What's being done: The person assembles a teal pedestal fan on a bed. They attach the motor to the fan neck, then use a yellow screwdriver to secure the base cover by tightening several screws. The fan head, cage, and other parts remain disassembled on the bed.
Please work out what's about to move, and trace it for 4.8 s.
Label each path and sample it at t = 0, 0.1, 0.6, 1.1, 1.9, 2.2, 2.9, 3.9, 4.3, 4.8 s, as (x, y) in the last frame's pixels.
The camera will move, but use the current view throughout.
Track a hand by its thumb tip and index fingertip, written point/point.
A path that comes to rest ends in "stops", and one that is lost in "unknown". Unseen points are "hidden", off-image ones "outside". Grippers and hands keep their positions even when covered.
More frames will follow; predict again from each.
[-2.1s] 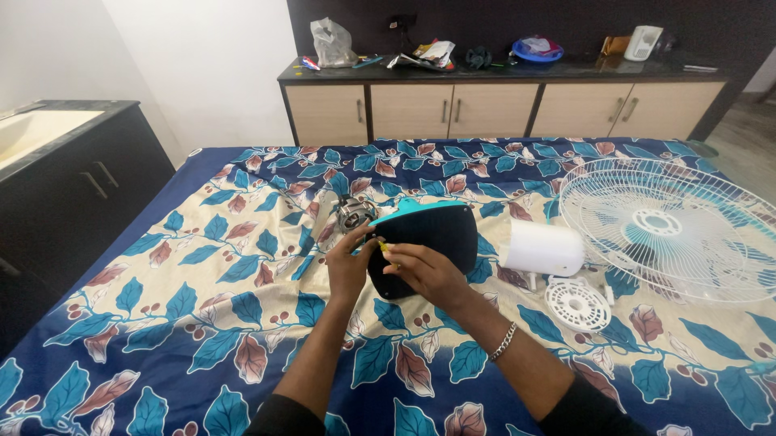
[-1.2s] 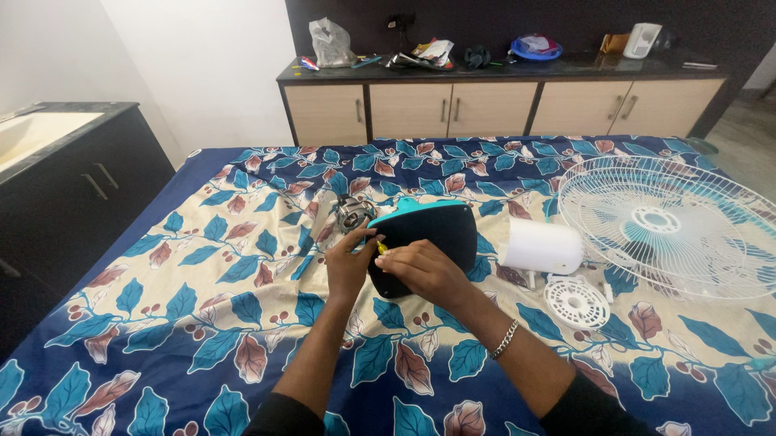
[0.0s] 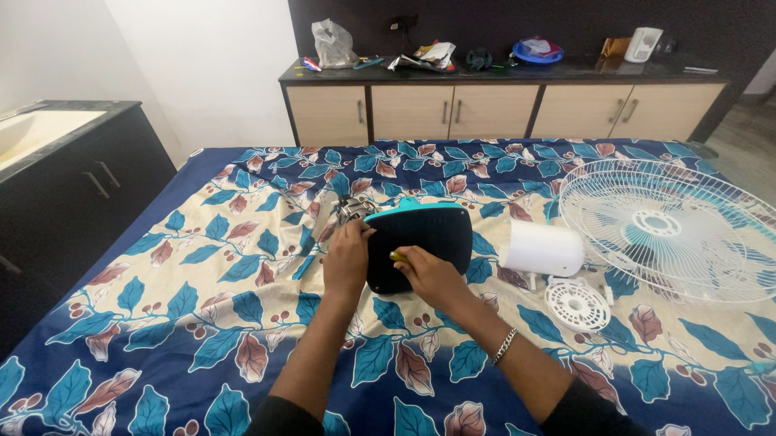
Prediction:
yellow screwdriver: (396, 257) (395, 258) (409, 258) (395, 252) (385, 246) (379, 242) (376, 248) (380, 250) (376, 248) (372, 245)
left hand: (373, 228)/(365, 228) (373, 228)/(364, 230) (373, 234)/(373, 216) (375, 235)/(372, 221) (373, 235)/(376, 223) (372, 235)/(373, 225) (375, 238)/(371, 222) (378, 244)/(375, 239) (372, 250)/(374, 232) (376, 242)/(367, 235)
right hand: (397, 264)/(400, 253) (396, 266)/(398, 254) (401, 260)/(401, 248) (392, 262)/(392, 250) (386, 264)/(379, 250) (381, 268)/(374, 241) (380, 275)/(370, 262) (375, 275)/(365, 264) (382, 270)/(366, 258) (377, 271)/(375, 261)

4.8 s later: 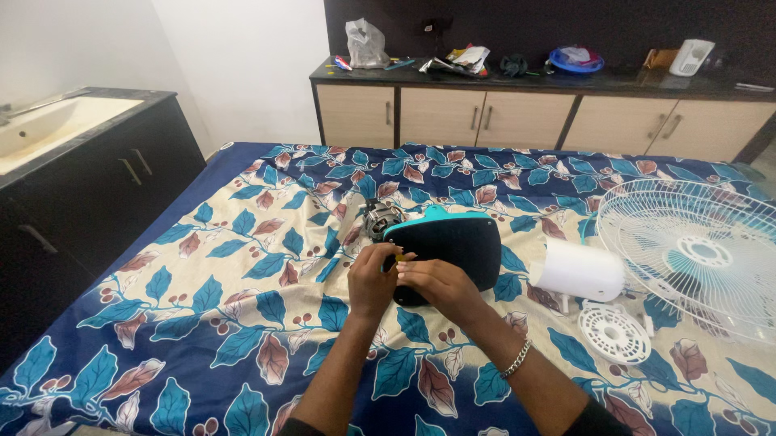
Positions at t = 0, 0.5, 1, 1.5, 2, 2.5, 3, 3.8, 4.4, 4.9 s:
yellow screwdriver: (400, 259) (416, 279) (448, 240) (437, 219) (437, 219) (440, 216) (438, 249) (423, 265) (421, 265) (406, 264)
left hand: (404, 255)/(395, 247) (404, 271)/(402, 257) (401, 243)/(393, 232) (396, 240)/(393, 230) (396, 237)/(384, 225) (396, 241)/(381, 229) (392, 245)/(394, 225) (396, 243)/(401, 226) (403, 248)/(403, 234) (397, 247)/(398, 236)
right hand: (404, 287)/(403, 277) (403, 283)/(402, 267) (440, 243)/(447, 239) (434, 226)/(438, 215) (431, 228)/(436, 214) (428, 226)/(443, 218) (426, 257)/(435, 242) (417, 276)/(430, 264) (414, 273)/(426, 263) (408, 283)/(393, 271)

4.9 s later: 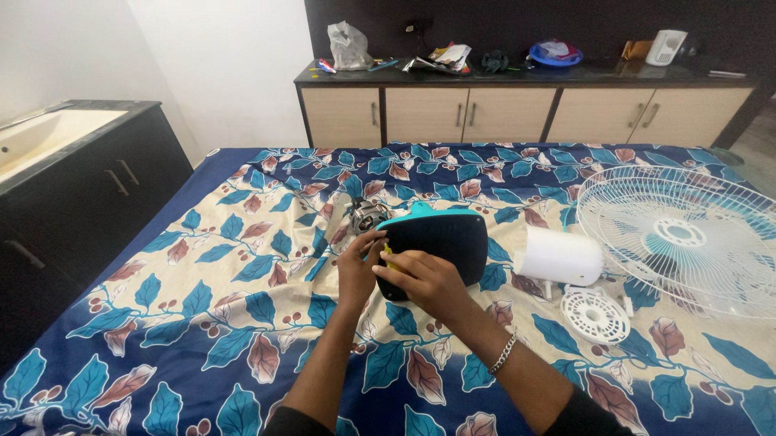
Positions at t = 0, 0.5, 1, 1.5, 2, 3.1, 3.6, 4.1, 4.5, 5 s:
yellow screwdriver: (390, 258) (386, 252) (388, 253) (390, 258) (394, 255) (420, 228) (417, 221) (408, 204) stops
right hand: (393, 277)/(377, 266) (386, 285)/(371, 272) (392, 287)/(376, 276) (389, 286)/(376, 275) (394, 277)/(380, 264) (429, 222)/(429, 217) (424, 214)/(428, 210) (390, 206)/(414, 189) (395, 191)/(417, 190) (398, 191)/(416, 188)

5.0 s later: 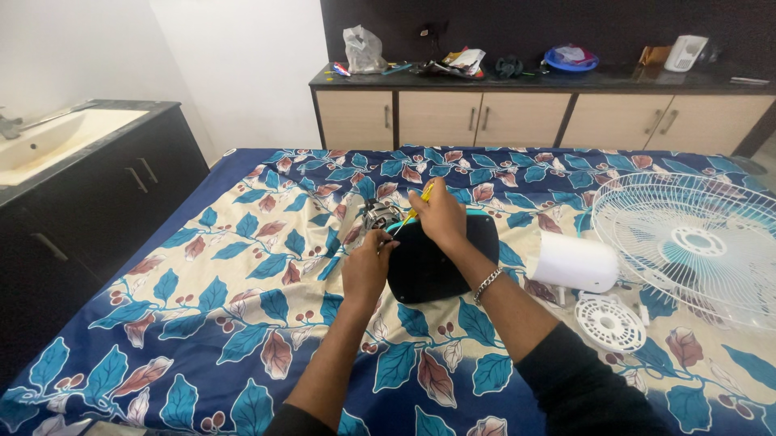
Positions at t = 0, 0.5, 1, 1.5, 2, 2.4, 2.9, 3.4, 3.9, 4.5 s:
teal fan body with black base cover: (440, 253) (444, 253) (446, 254) (446, 254) (445, 254) (445, 254) (441, 256) (456, 253) (425, 230) (433, 232)
yellow screwdriver: (420, 205) (425, 207) (429, 206) (434, 222) (483, 288) (501, 304) (488, 314) (464, 294) (436, 310) (426, 298)
left hand: (393, 241)/(385, 237) (401, 240)/(393, 236) (400, 237)/(391, 237) (395, 274)/(390, 268) (467, 301)/(469, 261) (458, 314)/(456, 306) (405, 281)/(391, 278) (411, 274)/(401, 267) (379, 265)/(392, 266) (388, 268)/(395, 264)
right hand: (411, 194)/(428, 191) (416, 192)/(436, 192) (420, 191)/(440, 193) (427, 228)/(425, 223) (469, 297)/(469, 304) (487, 314)/(489, 314) (474, 329)/(480, 321) (466, 286)/(461, 287) (425, 313)/(430, 299) (412, 298)/(419, 292)

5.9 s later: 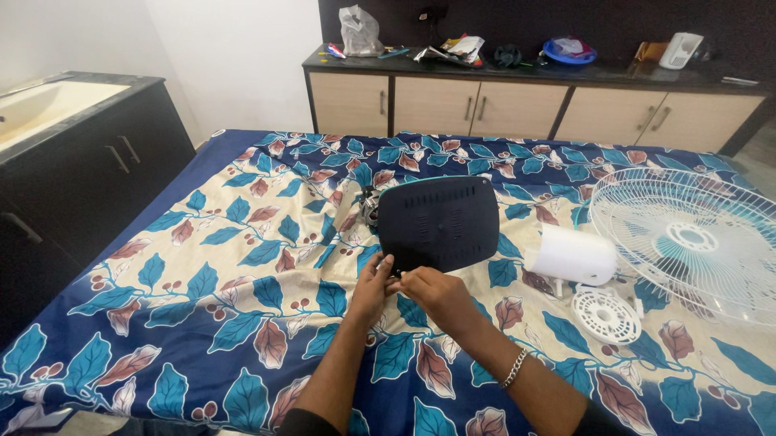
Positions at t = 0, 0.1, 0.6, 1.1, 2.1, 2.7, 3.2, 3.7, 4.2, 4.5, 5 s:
right hand: (401, 291)/(404, 284) (404, 295)/(402, 290) (397, 291)/(409, 276) (404, 303)/(394, 292) (416, 295)/(399, 285) (396, 330)/(403, 324) (395, 310)/(413, 312) (390, 348)/(402, 335) (402, 322)/(406, 306) (409, 306)/(399, 294) (420, 300)/(405, 285)

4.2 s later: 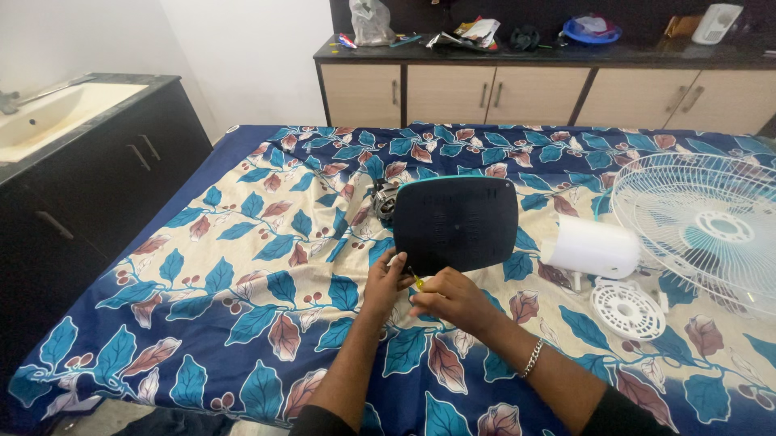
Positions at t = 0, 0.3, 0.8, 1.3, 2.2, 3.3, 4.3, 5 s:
left hand: (401, 255)/(405, 250) (404, 255)/(406, 249) (405, 256)/(407, 250) (405, 255)/(406, 247) (407, 257)/(409, 247) (420, 273)/(421, 268) (417, 271)/(417, 255) (415, 267)/(416, 257)
right hand: (413, 317)/(417, 302) (419, 302)/(409, 290) (431, 296)/(415, 280) (434, 298)/(416, 294) (429, 318)/(415, 300) (431, 310)/(421, 303) (432, 311)/(418, 300) (434, 309)/(417, 298)

